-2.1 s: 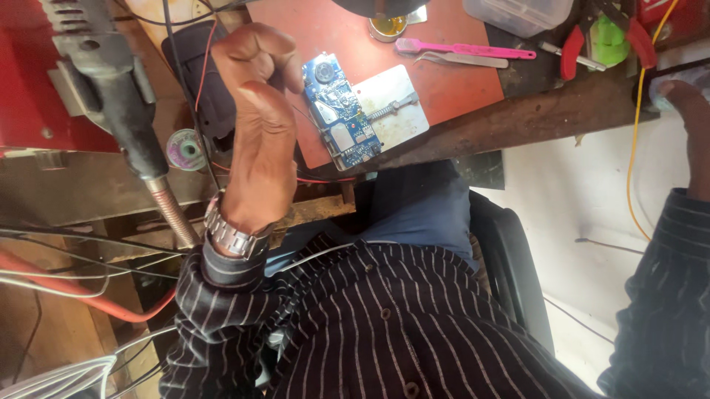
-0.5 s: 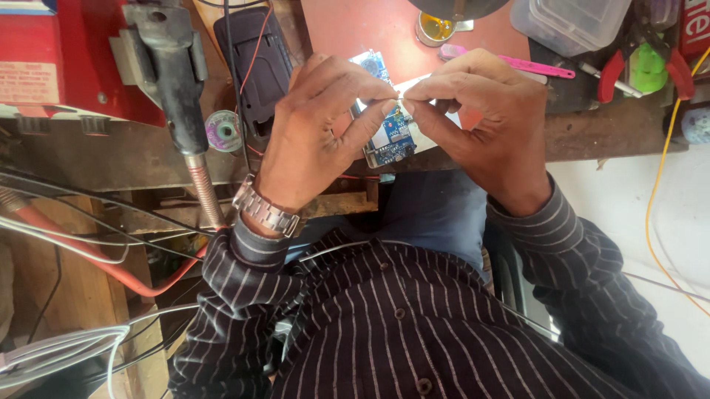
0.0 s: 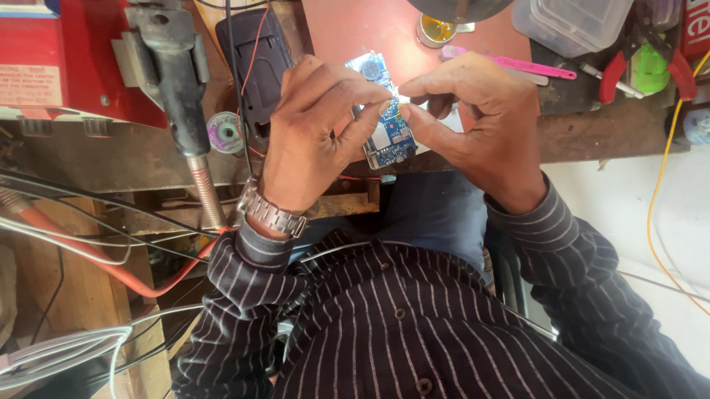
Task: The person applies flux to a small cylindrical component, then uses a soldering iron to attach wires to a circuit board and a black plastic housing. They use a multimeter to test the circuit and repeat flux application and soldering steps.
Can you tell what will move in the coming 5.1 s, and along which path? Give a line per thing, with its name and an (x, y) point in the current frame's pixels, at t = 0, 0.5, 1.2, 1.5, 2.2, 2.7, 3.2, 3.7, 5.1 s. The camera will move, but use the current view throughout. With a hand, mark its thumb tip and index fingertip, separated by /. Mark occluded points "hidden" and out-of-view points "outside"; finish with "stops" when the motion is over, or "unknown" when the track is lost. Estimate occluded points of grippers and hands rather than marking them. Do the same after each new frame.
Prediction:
blue circuit board in metal holder: (388, 120) (388, 120) (390, 110) (406, 103) (465, 88) stops
dark plastic phone housing: (257, 67) (257, 67) (257, 67) (257, 67) (257, 67) (276, 75) (283, 72) (271, 67) (359, 27)
small cylindrical metal component with wires: hidden hidden hidden hidden (273, 150) (273, 150) (273, 150) (302, 114) (389, 69)
left hand: (380, 106)/(379, 93) (379, 113)/(377, 99) (314, 84)/(305, 78) (325, 88)/(316, 78) (228, 42)/(221, 53) (236, 42)/(225, 53) (229, 40)/(218, 56) (228, 27)/(214, 46) (378, 81)/(361, 60)
right hand: (407, 110)/(413, 93) (403, 109)/(405, 100) (429, 127)/(425, 96) (443, 115)/(447, 104) (320, 171)/(329, 123) (328, 119)/(310, 110) (350, 111)/(329, 94) (318, 116)/(314, 95) (423, 54)/(412, 58)

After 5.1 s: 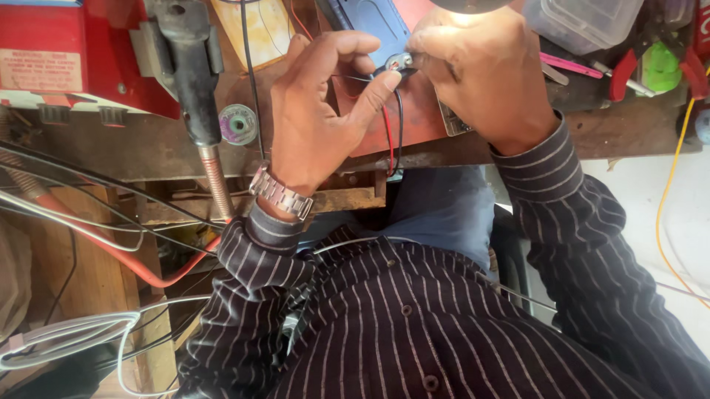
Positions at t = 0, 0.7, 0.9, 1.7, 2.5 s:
small cylindrical metal component with wires: (398, 62) (385, 53) (379, 58) (372, 66) (377, 72)
left hand: (387, 74)/(370, 52) (374, 56)/(366, 50) (375, 71)/(368, 57) (365, 84)/(358, 69) (376, 82)/(361, 62)
right hand: (432, 48)/(421, 51) (396, 53)/(398, 41) (399, 55)/(397, 46) (619, 70)/(613, 51) (554, 32)/(565, 31)

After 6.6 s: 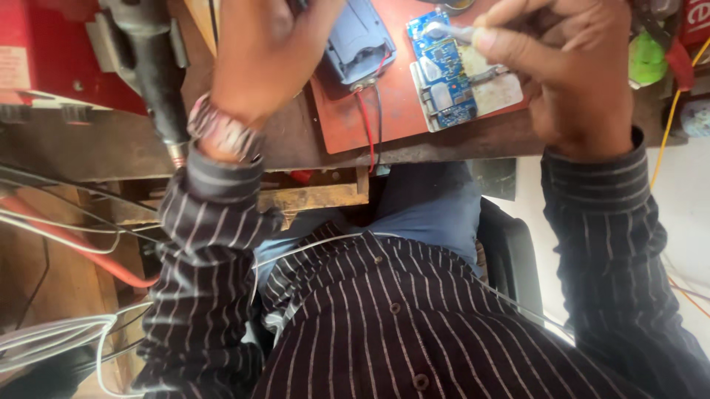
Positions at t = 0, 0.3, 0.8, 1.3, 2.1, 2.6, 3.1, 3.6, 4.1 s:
metal tweezers: (488, 35) (443, 73) (447, 76) (428, 80) (418, 74) stops
small cylindrical metal component with wires: (364, 84) (364, 84) (362, 68) (371, 64) stops
left hand: (345, 13)/(319, 6) (357, 113)/(351, 66) (351, 80)/(355, 53) (363, 69)/(356, 46) (362, 65)/(356, 54) stops
right hand: (484, 43)/(493, 24) (452, 72)/(454, 63) (439, 88)/(444, 67) (433, 87)/(442, 69) (439, 87)/(439, 73) (445, 82)/(443, 70) stops

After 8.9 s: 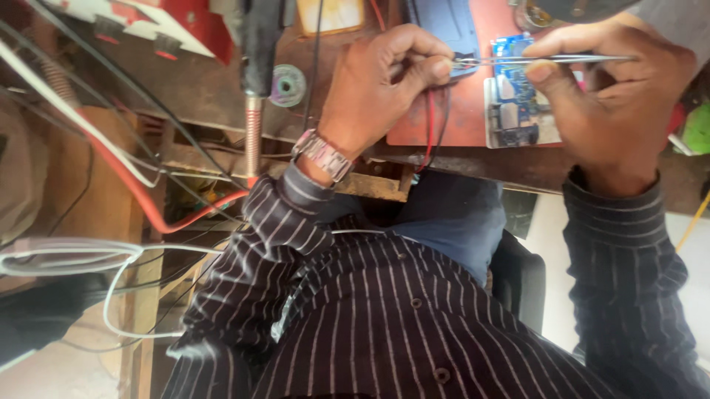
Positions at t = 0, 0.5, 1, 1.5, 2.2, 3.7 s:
metal tweezers: (549, 60) (548, 58) (551, 62) (539, 66) (561, 63) (636, 163)
small cylindrical metal component with wires: (457, 63) (457, 62) (457, 63) (455, 64) (456, 64) (448, 77)
left hand: (446, 65)/(444, 55) (447, 64)/(445, 55) (447, 63)/(444, 56) (445, 64)/(442, 58) (444, 64)/(443, 58) (439, 88)/(431, 51)
right hand: (531, 65)/(544, 58) (538, 69)/(550, 60) (527, 61)/(544, 51) (528, 72)/(537, 56) (543, 61)/(559, 46) (628, 173)/(654, 164)

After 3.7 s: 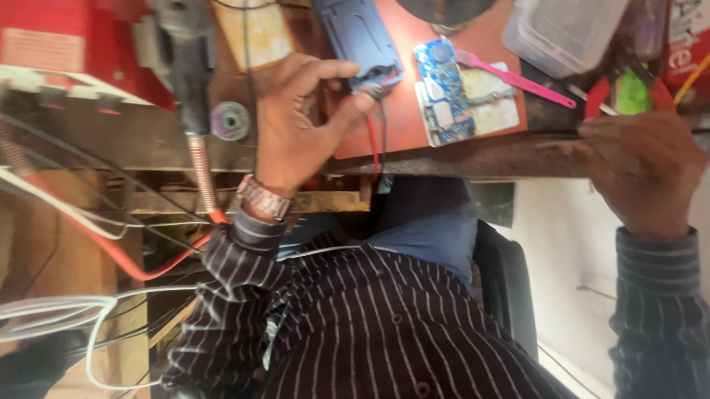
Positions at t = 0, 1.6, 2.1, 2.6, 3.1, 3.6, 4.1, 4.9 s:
small round flux tin: (436, 21) (436, 21) (436, 21) (436, 21) (436, 21) (452, 32) (468, 43) (426, 30)
small cylindrical metal component with wires: (373, 89) (352, 101) (355, 102) (364, 96) (373, 92) (382, 87) hidden hidden
left hand: (367, 100)/(351, 68) (325, 122)/(337, 105) (323, 113)/(338, 101) (272, 34)/(314, 23) (246, 61)/(305, 27) (375, 91)/(375, 78) (388, 49)/(383, 43) (400, 27)/(392, 23)

